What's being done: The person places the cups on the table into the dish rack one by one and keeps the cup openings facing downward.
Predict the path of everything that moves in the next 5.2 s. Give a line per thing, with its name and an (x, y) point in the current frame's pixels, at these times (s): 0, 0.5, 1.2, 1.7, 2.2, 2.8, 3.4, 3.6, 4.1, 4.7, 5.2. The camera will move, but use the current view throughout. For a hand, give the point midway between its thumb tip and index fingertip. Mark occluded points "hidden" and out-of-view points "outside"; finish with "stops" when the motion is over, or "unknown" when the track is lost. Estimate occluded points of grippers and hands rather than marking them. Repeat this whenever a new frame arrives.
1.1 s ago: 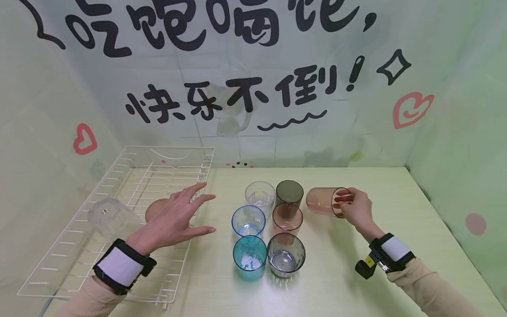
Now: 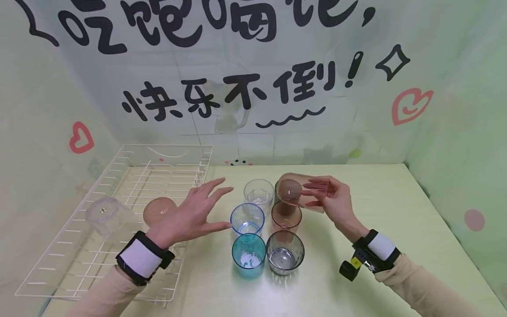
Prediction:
translucent pink cup: (302, 191) (287, 199) (277, 211) (276, 212) (272, 212) (244, 206) (198, 199) (180, 201) (147, 209) (123, 224) (122, 243)
left hand: (229, 205) (252, 200) (272, 209) (275, 211) (271, 211) (245, 207) (199, 200) (182, 202) (152, 210) (127, 225) (126, 242)
right hand: (305, 184) (288, 190) (275, 196) (274, 199) (271, 200) (278, 201) (287, 199) (289, 198) (299, 192) (304, 191) (304, 191)

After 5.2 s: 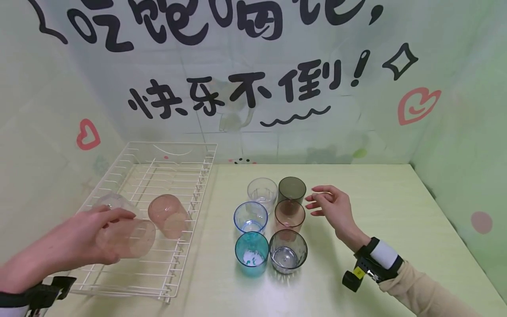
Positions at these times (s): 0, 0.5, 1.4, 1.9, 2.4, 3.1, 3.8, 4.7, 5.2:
translucent pink cup: (127, 239) (139, 244) (156, 244) (160, 242) (163, 240) (164, 240) stops
left hand: (131, 238) (142, 242) (157, 242) (160, 238) (162, 237) (168, 231) (169, 229) (168, 227) (165, 227)
right hand: (308, 191) (308, 191) (308, 193) (308, 194) (306, 196) (306, 197) (306, 198) (302, 205) (295, 209)

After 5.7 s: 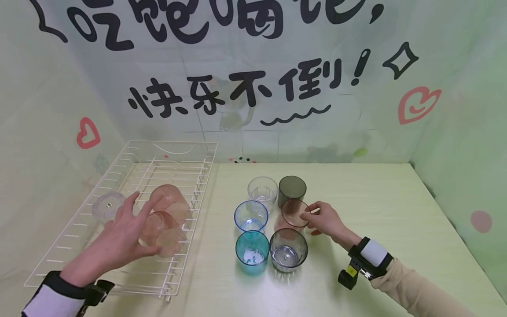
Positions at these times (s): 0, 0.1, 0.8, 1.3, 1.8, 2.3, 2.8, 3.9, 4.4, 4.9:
translucent pink cup: (292, 217) (293, 217) (305, 224) (306, 224) (311, 221) (312, 214) (304, 209) (280, 211) (276, 215) (273, 217)
left hand: (161, 220) (162, 218) (168, 215) (174, 214) (178, 213) (187, 209) (210, 205) (251, 208) (265, 217) (271, 220)
right hand: (299, 212) (300, 213) (307, 219) (310, 221) (317, 217) (315, 208) (307, 203) (282, 203) (275, 205) (268, 208)

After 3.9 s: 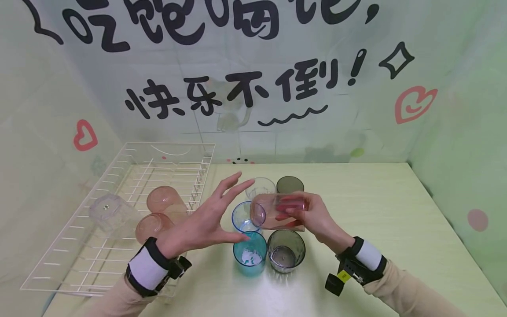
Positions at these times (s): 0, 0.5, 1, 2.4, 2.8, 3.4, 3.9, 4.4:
translucent pink cup: (277, 211) (273, 215) (270, 217) (261, 218) (249, 217) (226, 211) (200, 207) (169, 211)
left hand: (248, 209) (262, 217) (268, 220) (261, 220) (250, 218) (229, 212) (204, 209) (174, 213)
right hand: (279, 204) (272, 205) (265, 208) (268, 210) (274, 210) (280, 209) (286, 208) (289, 208)

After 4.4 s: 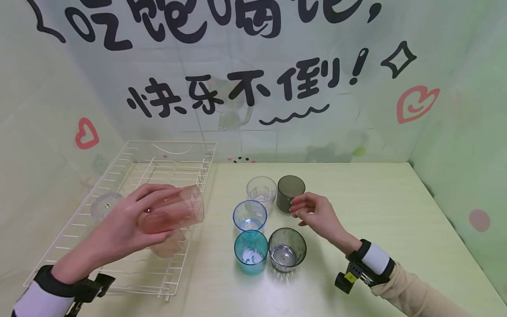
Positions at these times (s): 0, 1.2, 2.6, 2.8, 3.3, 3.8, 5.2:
translucent pink cup: (171, 210) (111, 228) (117, 261) (122, 264) (132, 268) (143, 270) (147, 269)
left hand: (176, 212) (121, 229) (118, 258) (123, 260) (132, 263) (143, 263) (152, 264)

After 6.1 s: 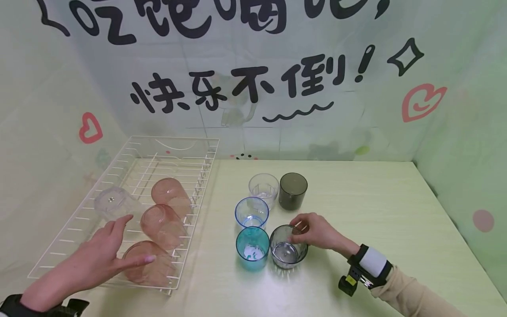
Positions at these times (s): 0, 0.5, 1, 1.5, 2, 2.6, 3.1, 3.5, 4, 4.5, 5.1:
smoky gray faceted cup: (288, 247) (288, 247) (290, 247) (294, 246) (297, 243) (302, 240) (301, 233) (301, 221) (289, 215) (277, 215) (275, 217)
left hand: (142, 233) (151, 213) (162, 207) (171, 202) (181, 201) (186, 204) (195, 207) (207, 208) (223, 208) (258, 217) (276, 223)
right hand: (284, 231) (286, 234) (289, 236) (293, 237) (297, 232) (299, 231) (300, 225) (301, 216) (287, 209) (276, 209) (270, 211)

